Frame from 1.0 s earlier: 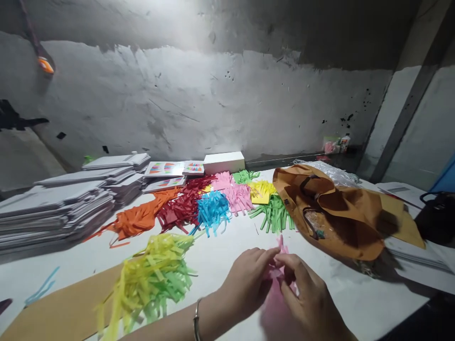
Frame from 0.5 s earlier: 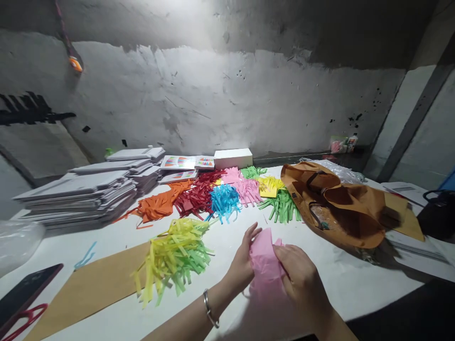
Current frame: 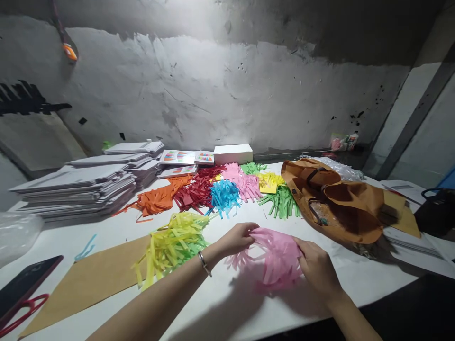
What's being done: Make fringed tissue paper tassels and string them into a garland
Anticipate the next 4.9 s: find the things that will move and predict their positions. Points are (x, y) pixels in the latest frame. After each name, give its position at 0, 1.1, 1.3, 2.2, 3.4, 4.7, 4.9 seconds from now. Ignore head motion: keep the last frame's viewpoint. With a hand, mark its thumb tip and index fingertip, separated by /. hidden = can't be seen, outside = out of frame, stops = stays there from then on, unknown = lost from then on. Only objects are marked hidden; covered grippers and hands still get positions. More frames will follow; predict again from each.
pink fringed tissue paper tassel: (274, 252) (268, 251) (269, 248) (252, 274) (259, 285) (258, 277) (256, 278)
pink fringed tissue paper sheet: (275, 258) (267, 261) (270, 258) (248, 272) (252, 266) (250, 276) (250, 276)
left hand: (251, 244)/(261, 239) (266, 240)/(275, 214) (264, 241)/(274, 219) (209, 294)/(231, 268) (247, 308)/(252, 313) (239, 274)/(242, 281) (237, 272)/(242, 277)
right hand: (305, 254)/(288, 239) (282, 242)/(275, 248) (287, 246)/(279, 252) (272, 290)/(261, 275) (279, 301)/(270, 300) (274, 275)/(265, 270) (273, 287)/(262, 290)

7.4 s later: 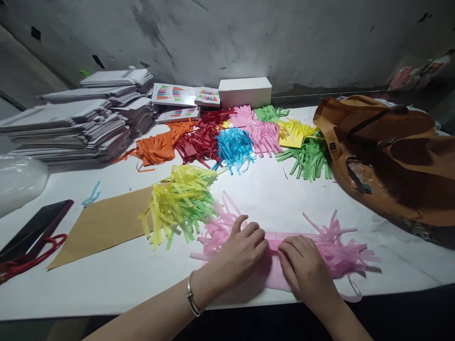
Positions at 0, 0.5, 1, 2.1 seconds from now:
left hand: (260, 247)/(263, 250) (259, 260)/(262, 259) (259, 242)/(259, 248) (262, 242)/(263, 247)
right hand: (281, 250)/(276, 249) (303, 264)/(286, 258) (299, 246)/(295, 247) (298, 243)/(296, 250)

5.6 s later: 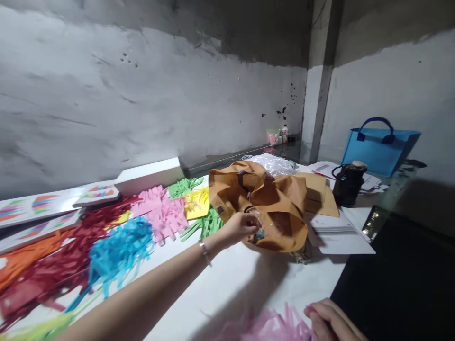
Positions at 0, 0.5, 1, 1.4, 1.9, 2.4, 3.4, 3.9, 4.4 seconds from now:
left hand: (263, 229)/(261, 232) outside unknown

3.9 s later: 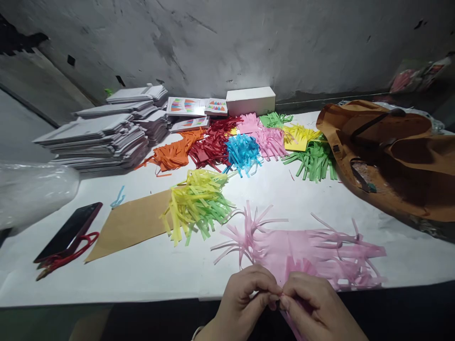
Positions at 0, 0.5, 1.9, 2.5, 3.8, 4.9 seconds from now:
pink fringed tissue paper tassel: (288, 292) (288, 289) (287, 291) (283, 292) (184, 204) (184, 204)
pink fringed tissue paper sheet: (293, 248) (293, 248) (293, 248) (293, 248) (293, 248) (282, 263)
left hand: (276, 294)/(283, 299) (274, 292)/(283, 296) (267, 296)/(273, 299) (265, 298)/(270, 301) (222, 239)/(228, 222) (262, 245)/(263, 249)
right hand: (283, 296)/(285, 315) (285, 294)/(283, 309) (290, 294)/(282, 297) (285, 294)/(281, 307) (295, 285)/(289, 266) (303, 271)/(288, 264)

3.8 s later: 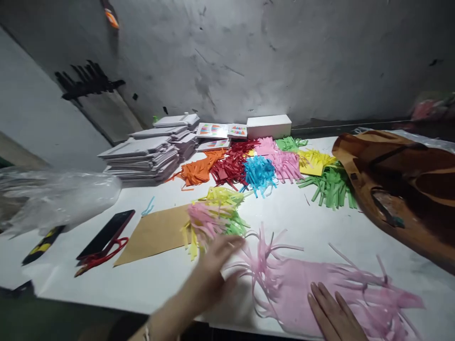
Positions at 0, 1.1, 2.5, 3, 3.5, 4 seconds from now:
pink fringed tissue paper sheet: (309, 294) (307, 270) (298, 273) (302, 279) (300, 280) (301, 284)
left hand: (240, 258)/(246, 241) (277, 271)/(278, 276) (285, 282)/(290, 290) (279, 289)/(284, 298) (279, 289)/(288, 297) (283, 286)/(286, 293)
right hand: (313, 326)/(305, 301) (322, 309)/(305, 297) (301, 290)/(294, 289) (325, 296)/(317, 302) (307, 294)/(298, 299) (309, 295)/(303, 304)

